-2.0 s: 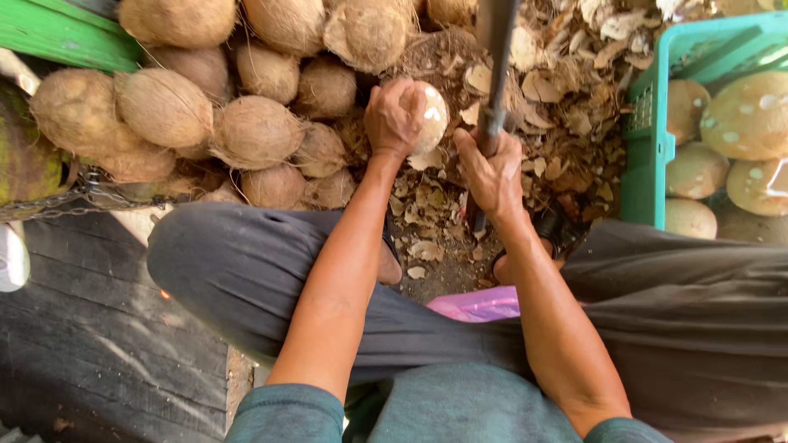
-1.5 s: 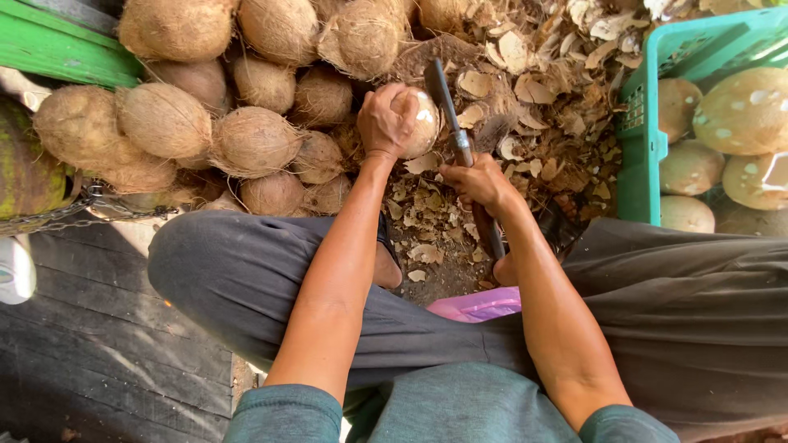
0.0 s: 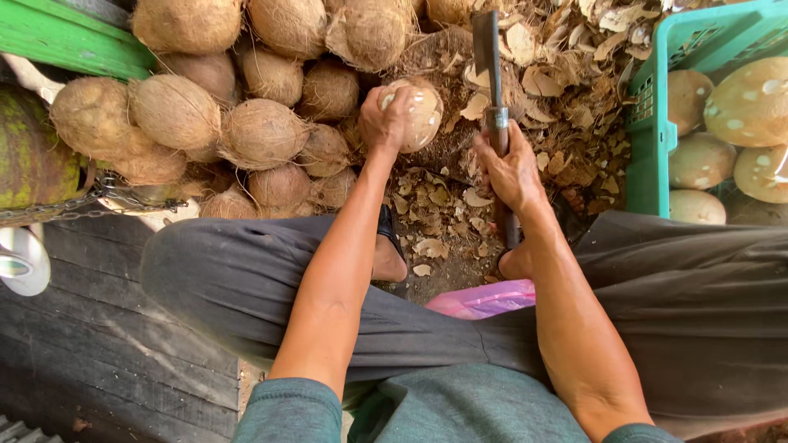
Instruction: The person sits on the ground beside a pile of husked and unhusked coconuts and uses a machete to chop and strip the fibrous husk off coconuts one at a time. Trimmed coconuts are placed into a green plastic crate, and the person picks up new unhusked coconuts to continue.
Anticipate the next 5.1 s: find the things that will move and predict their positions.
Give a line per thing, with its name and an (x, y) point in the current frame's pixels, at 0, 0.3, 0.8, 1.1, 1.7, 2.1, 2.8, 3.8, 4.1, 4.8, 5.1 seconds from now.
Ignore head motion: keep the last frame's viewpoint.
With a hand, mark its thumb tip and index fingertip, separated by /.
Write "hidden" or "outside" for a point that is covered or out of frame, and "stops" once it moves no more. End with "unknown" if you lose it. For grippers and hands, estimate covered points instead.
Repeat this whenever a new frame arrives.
machete: (497, 118) (478, 134) (470, 138) (480, 139) (481, 139) (473, 137) (480, 128) (472, 134) (472, 140) (495, 104) (485, 119)
left hand: (406, 85)/(395, 91) (394, 76)/(393, 94) (403, 77)/(398, 93) (407, 74)/(403, 98) (412, 72)/(407, 89) (413, 67)/(405, 82) (417, 76)/(409, 99) (420, 70)/(410, 87) (422, 74)/(410, 92) (401, 99)/(385, 89) (415, 86)/(392, 91)
right hand: (479, 143)/(488, 146) (465, 150)/(477, 158) (469, 151)/(469, 162) (474, 157)/(482, 171) (471, 164)/(490, 174) (463, 165)/(482, 174) (466, 151)/(482, 167) (458, 154)/(473, 167) (451, 165)/(460, 175) (468, 131)/(478, 141) (465, 146)/(476, 158)

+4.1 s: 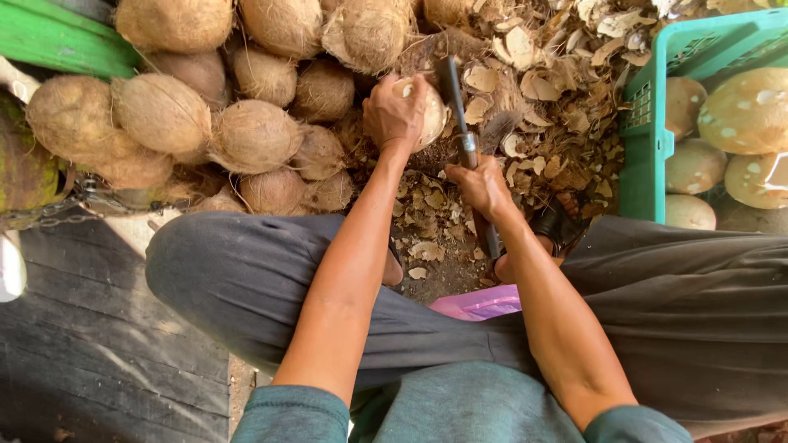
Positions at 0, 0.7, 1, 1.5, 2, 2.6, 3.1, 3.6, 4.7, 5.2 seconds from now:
machete: (468, 143) (492, 107) (482, 122) (476, 130) (470, 137) (476, 136) (479, 139) (459, 141) stops
left hand: (417, 75)/(405, 93) (396, 100)/(379, 90) (410, 87)/(387, 92) (407, 74)/(372, 81) (418, 80)/(395, 72) (413, 89)/(402, 78) (413, 91)/(400, 78) (414, 90)/(398, 78) (421, 99)/(407, 82) (427, 102)/(408, 88)
right hand: (447, 168)/(456, 178) (465, 135)/(475, 145) (462, 149)/(473, 162) (459, 155)/(470, 168) (457, 157)/(466, 171) (461, 156)/(471, 171) (465, 163)/(474, 174) (447, 166)/(461, 178) (446, 170)/(458, 179) (446, 171)/(457, 184)

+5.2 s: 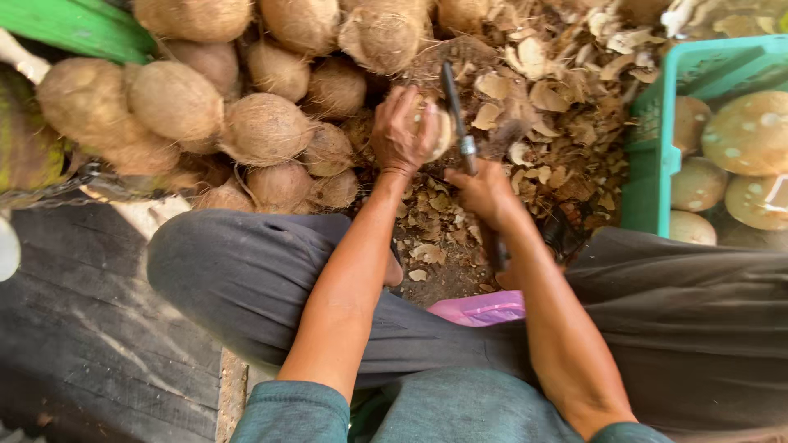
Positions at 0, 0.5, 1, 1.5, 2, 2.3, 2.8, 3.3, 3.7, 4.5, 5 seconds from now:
machete: (468, 146) (505, 133) (496, 141) (489, 148) (483, 150) (481, 151) (479, 152) (481, 150) (499, 126) (437, 161) (454, 161)
pale peeled coconut: (417, 127) (422, 122) (420, 122) (426, 121) (430, 120) (427, 122) (428, 123) (426, 120) (426, 135) (394, 130) (394, 136)
left hand: (436, 106)/(417, 91) (448, 121)/(417, 87) (413, 85)/(404, 111) (411, 89)/(409, 108) (409, 80)/(397, 99) (412, 83)/(414, 102) (420, 80)/(421, 105) (424, 79)/(411, 89) (437, 114)/(405, 110) (374, 100)/(376, 126) (372, 94)/(392, 97)
right hand: (451, 176)/(462, 189) (477, 155)/(485, 168) (474, 164)/(488, 178) (472, 163)/(487, 184) (469, 167)/(483, 184) (469, 169)/(478, 182) (469, 163)/(479, 180) (469, 171)/(484, 184) (475, 142)/(484, 159) (432, 174)/(443, 193) (448, 172)/(458, 189)

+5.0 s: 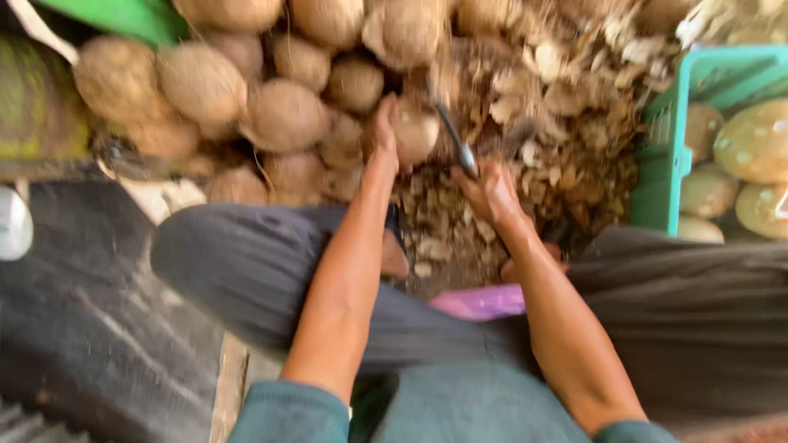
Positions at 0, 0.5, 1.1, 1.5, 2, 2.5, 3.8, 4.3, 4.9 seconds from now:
machete: (465, 156) (445, 159) (459, 157) (455, 155) (436, 149) (434, 130) (428, 159) (414, 159) (415, 160)
pale peeled coconut: (408, 130) (407, 129) (402, 129) (405, 96) (780, 72) outside stops
peeled coconut with a hole: (766, 209) (766, 209) (766, 209) (766, 209) (766, 209) (766, 209) (746, 221) (735, 223) (729, 235)
left hand: (389, 87)/(408, 92) (391, 97)/(395, 120) (392, 96)/(382, 114) (405, 54)/(385, 80) outside outside (704, 223)/(778, 209) (730, 230)/(752, 212) (730, 249)/(765, 237)
right hand: (459, 167)/(469, 184) (446, 170)/(456, 186) (451, 176)/(460, 188) (440, 174)/(446, 186) (427, 171)/(429, 179) (427, 155)/(425, 158) (409, 167)/(419, 182) (402, 169)/(408, 183) (402, 172)/(407, 187)

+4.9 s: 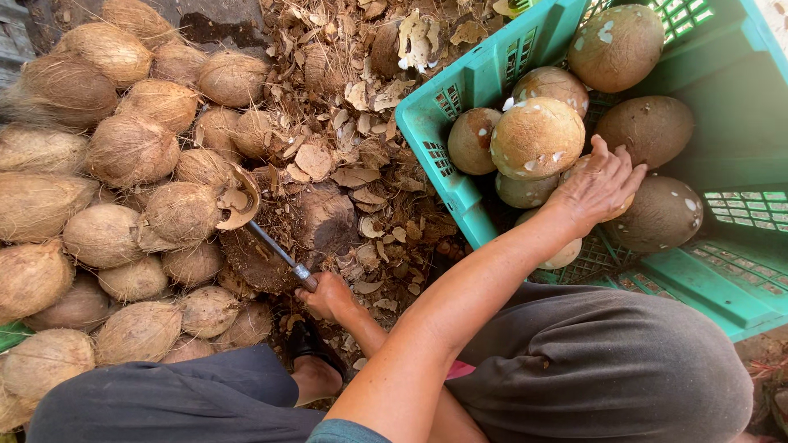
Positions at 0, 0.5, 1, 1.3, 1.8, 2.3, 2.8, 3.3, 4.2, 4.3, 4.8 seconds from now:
machete: (302, 272) (301, 271) (477, 181) (731, 52) (626, 141) (629, 166) (641, 174) (779, 136) (343, 260) (355, 256) (376, 151)
left hand: (623, 186)/(646, 159) (571, 187)/(636, 143) (408, 51)/outside (483, 102)/(442, 51) (551, 172)/(577, 90) (562, 172)/(538, 88) (570, 159)/(534, 75) (279, 156)/(232, 139) (285, 194)/(209, 146) (289, 189)/(211, 144) (241, 180)/(154, 170)
right hand: (294, 292)/(310, 298) (290, 285)/(303, 292) (366, 145)/(378, 155) (644, 54)/(662, 60) (591, 171)/(630, 158) (617, 188)/(648, 165) (624, 191)/(651, 174) (733, 164)/(741, 169) (354, 275)/(364, 255) (365, 272)/(377, 255) (371, 178)/(388, 178)

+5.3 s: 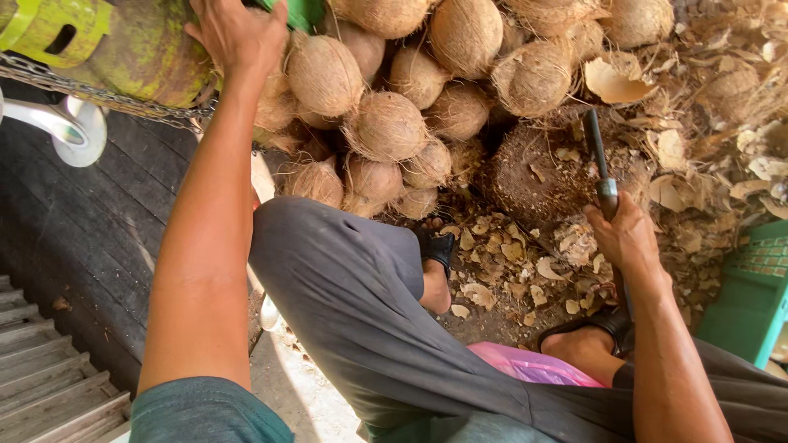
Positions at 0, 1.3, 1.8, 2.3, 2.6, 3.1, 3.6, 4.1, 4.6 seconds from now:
machete: (607, 188) (623, 187) (700, 181) (667, 173) outside (723, 215) (726, 226) (599, 215) (637, 193)
large fibrous brown coconut: (252, 55) (257, 85) (541, 72) (531, 151) (543, 150) (551, 154) (553, 151) (538, 152) (520, 148)
left hand: (284, 12)/outside (269, 101)/(209, 49) (544, 119)/(521, 5) (532, 138)/(512, 94) (541, 111)/(528, 123) (561, 119)/(544, 120) (564, 122)/(546, 110) (556, 131)/(539, 111) (518, 124)/(509, 100)
right hand: (591, 210)/(607, 217) (595, 204)/(600, 209) (660, 194)/(664, 200) (641, 182)/(655, 187) (719, 196)/(742, 201) (644, 222)/(643, 232) (649, 216)/(638, 235) (564, 223)/(564, 235) (585, 204)/(585, 228)

